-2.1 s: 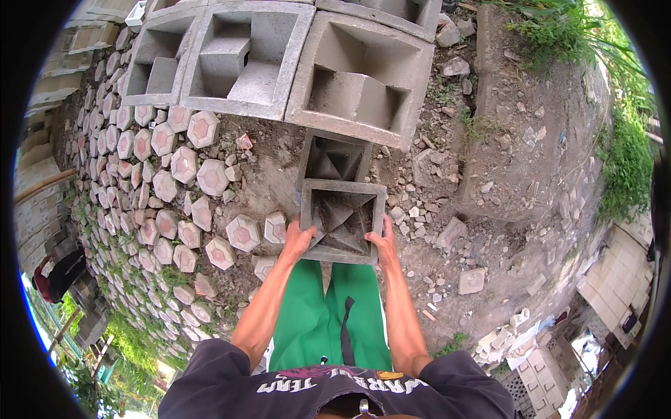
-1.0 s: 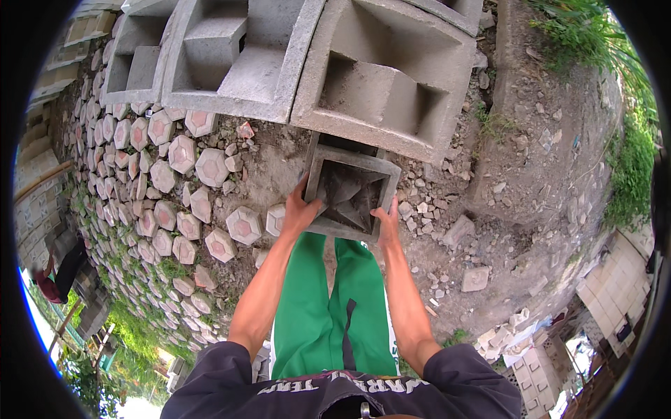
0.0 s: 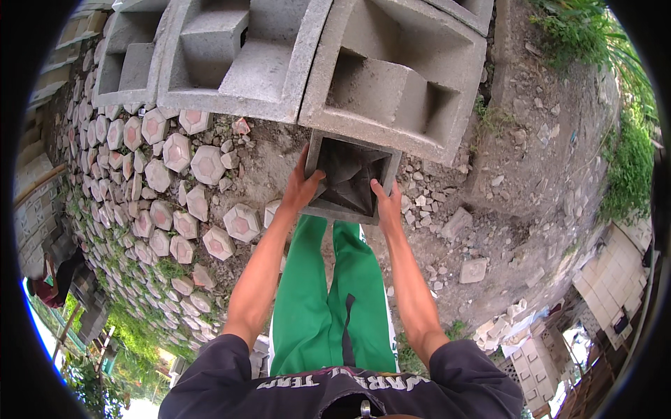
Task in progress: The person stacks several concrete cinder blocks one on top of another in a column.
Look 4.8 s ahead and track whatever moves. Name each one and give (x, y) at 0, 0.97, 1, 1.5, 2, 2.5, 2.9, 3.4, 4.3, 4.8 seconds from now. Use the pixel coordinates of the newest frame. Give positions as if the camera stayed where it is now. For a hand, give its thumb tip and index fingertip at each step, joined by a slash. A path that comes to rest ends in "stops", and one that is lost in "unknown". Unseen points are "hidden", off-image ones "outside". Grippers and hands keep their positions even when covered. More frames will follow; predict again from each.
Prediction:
left hand: (322, 176)/(310, 146) (320, 178)/(311, 152) (320, 177)/(311, 151) (320, 175)/(315, 150) (322, 175)/(317, 151) (321, 172)/(316, 152) (328, 208)/(318, 189) (379, 282)/(340, 283) (363, 379)/(357, 373) (333, 387)/(340, 385)
right hand: (374, 181)/(380, 170) (375, 184)/(381, 168) (375, 183)/(380, 166) (378, 170)/(379, 159) (379, 177)/(378, 165) (376, 171)/(379, 161) (386, 220)/(389, 206) (395, 334)/(394, 320) (328, 389)/(331, 383) (290, 387)/(291, 380)

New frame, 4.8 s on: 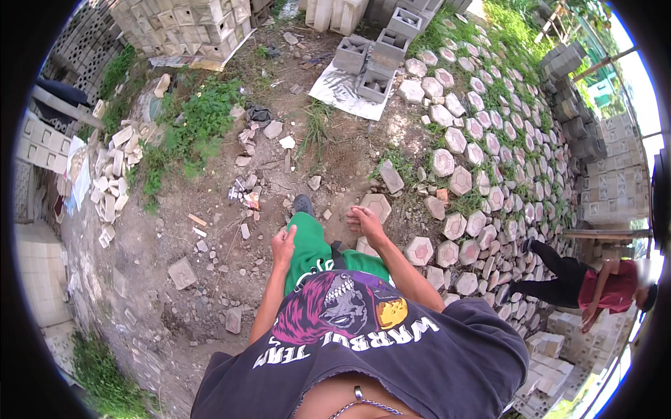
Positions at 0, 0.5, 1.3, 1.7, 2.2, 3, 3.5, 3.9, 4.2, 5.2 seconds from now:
left hand: (294, 226)/(289, 241) (280, 145)/(279, 164) (348, 79)/(349, 107) (369, 46)/(362, 62) (376, 33)/(378, 36) (383, 11)/(380, 19) (378, 37)/(372, 39) (382, 42)/(371, 45) (380, 44)/(369, 50) (378, 52)/(370, 60)
right hand: (354, 208)/(351, 207) (352, 158)/(349, 175) (396, 91)/(393, 100) (413, 65)/(406, 73) (417, 42)/(411, 51) (424, 31)/(423, 38) (417, 48)/(418, 56) (400, 52)/(407, 62) (397, 51)/(402, 56) (398, 55)/(403, 64)

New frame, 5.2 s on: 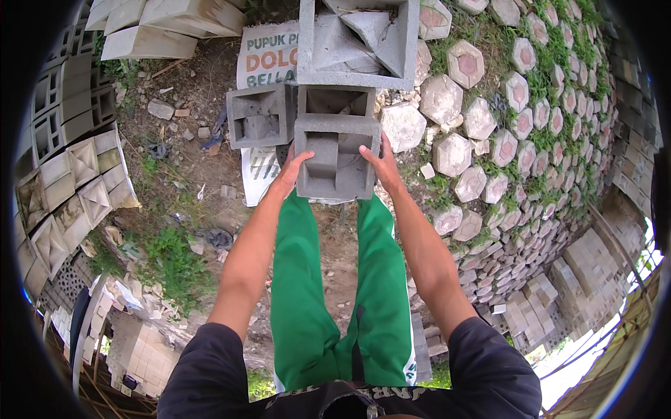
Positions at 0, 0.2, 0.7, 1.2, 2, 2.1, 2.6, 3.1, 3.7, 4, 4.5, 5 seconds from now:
grey concrete block with wave pattern: (337, 158) (337, 159) (339, 192) (352, 365) (249, 417) outside (264, 414) (265, 416) (291, 417) (309, 416) (320, 410) (322, 408)
left hand: (311, 154)/(305, 143) (312, 156)/(307, 144) (316, 194)/(310, 180) (310, 344)/(318, 316) (250, 417)/(253, 391) outside/(260, 395) (279, 413)/(277, 396) (285, 418)/(278, 405) (311, 415)/(305, 404) (327, 415)/(321, 404) (334, 409)/(329, 400) (336, 405)/(332, 396)
right hand: (361, 149)/(378, 131) (358, 151)/(377, 127) (370, 180)/(381, 149) (398, 335)/(400, 264) (229, 402)/(219, 383) (231, 404)/(224, 388) (238, 399)/(238, 388) (242, 396)/(246, 387) (273, 404)/(276, 397) (291, 405)/(294, 399) (306, 404)/(308, 394) (311, 403)/(312, 396)

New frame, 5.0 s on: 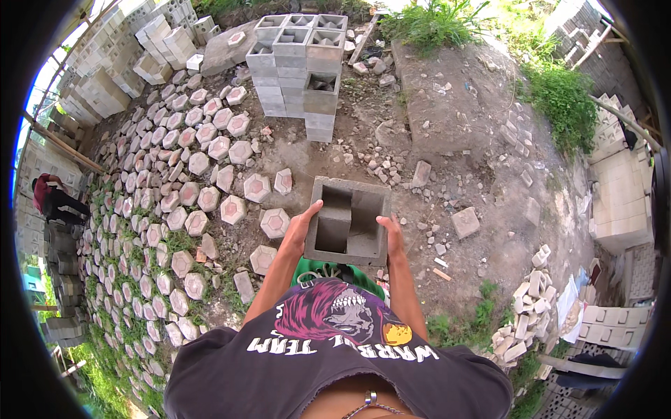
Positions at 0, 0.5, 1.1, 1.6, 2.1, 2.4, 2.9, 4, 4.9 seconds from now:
grey concrete block with wave pattern: (349, 221) (335, 157) (319, 110) (328, 88) (328, 92) (326, 86) (322, 83) (322, 86) (323, 76)
left hand: (320, 203)/(329, 211) (311, 144)/(320, 154) (307, 107)/(306, 120) (317, 92)/(309, 100) (313, 102)/(307, 107) (313, 95)/(304, 96) (308, 92)/(304, 93) (301, 100)/(310, 99) (306, 77)/(315, 84)
right hand: (382, 218)/(383, 208) (365, 155)/(370, 158) (342, 112)/(351, 115) (347, 97)/(350, 98) (344, 96)/(346, 98) (341, 92)/(342, 93) (335, 89)/(340, 90) (340, 87)/(346, 104) (347, 71)/(337, 83)

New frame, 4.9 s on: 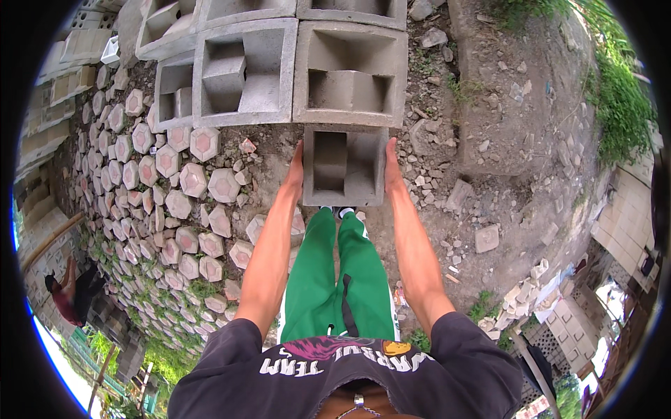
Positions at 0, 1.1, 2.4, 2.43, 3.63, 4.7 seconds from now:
left hand: (301, 141)/(322, 142) (312, 175)/(302, 166) (385, 247)/(360, 255) (386, 250)/(362, 258) (368, 365)/(373, 359) (351, 391)/(351, 386)
right hand: (395, 138)/(367, 139) (375, 170)/(379, 163) (408, 277)/(392, 277) (408, 281)/(391, 280) (325, 368)/(326, 363) (311, 383)/(303, 380)

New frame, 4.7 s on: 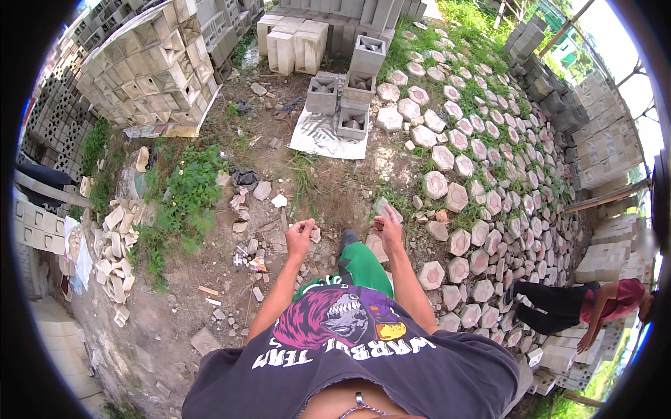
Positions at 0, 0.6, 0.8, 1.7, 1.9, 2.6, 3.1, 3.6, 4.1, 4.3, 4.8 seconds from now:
brownish concrete block with star pattern: (360, 84) (360, 84) (360, 84) (360, 84) (360, 84) (360, 84) (360, 84) (360, 94) (359, 98) stops
left hand: (313, 221)/(315, 226) (332, 152)/(335, 157) (337, 125)/(343, 133) (366, 91)/(363, 95) (369, 76)/(365, 79) (358, 78)/(354, 83) (353, 84)/(348, 85) (348, 95)/(343, 95) (346, 103)/(336, 103) (347, 109)/(342, 112) (348, 97)/(340, 108)
right hand: (380, 218)/(386, 206) (384, 172)/(388, 166) (383, 147)/(387, 144) (382, 104)/(386, 107) (389, 88)/(391, 91) (382, 90)/(385, 96) (372, 95)/(374, 99) (369, 98)/(374, 98) (370, 102)/(373, 101) (370, 107)/(373, 105) (368, 97)/(372, 103)

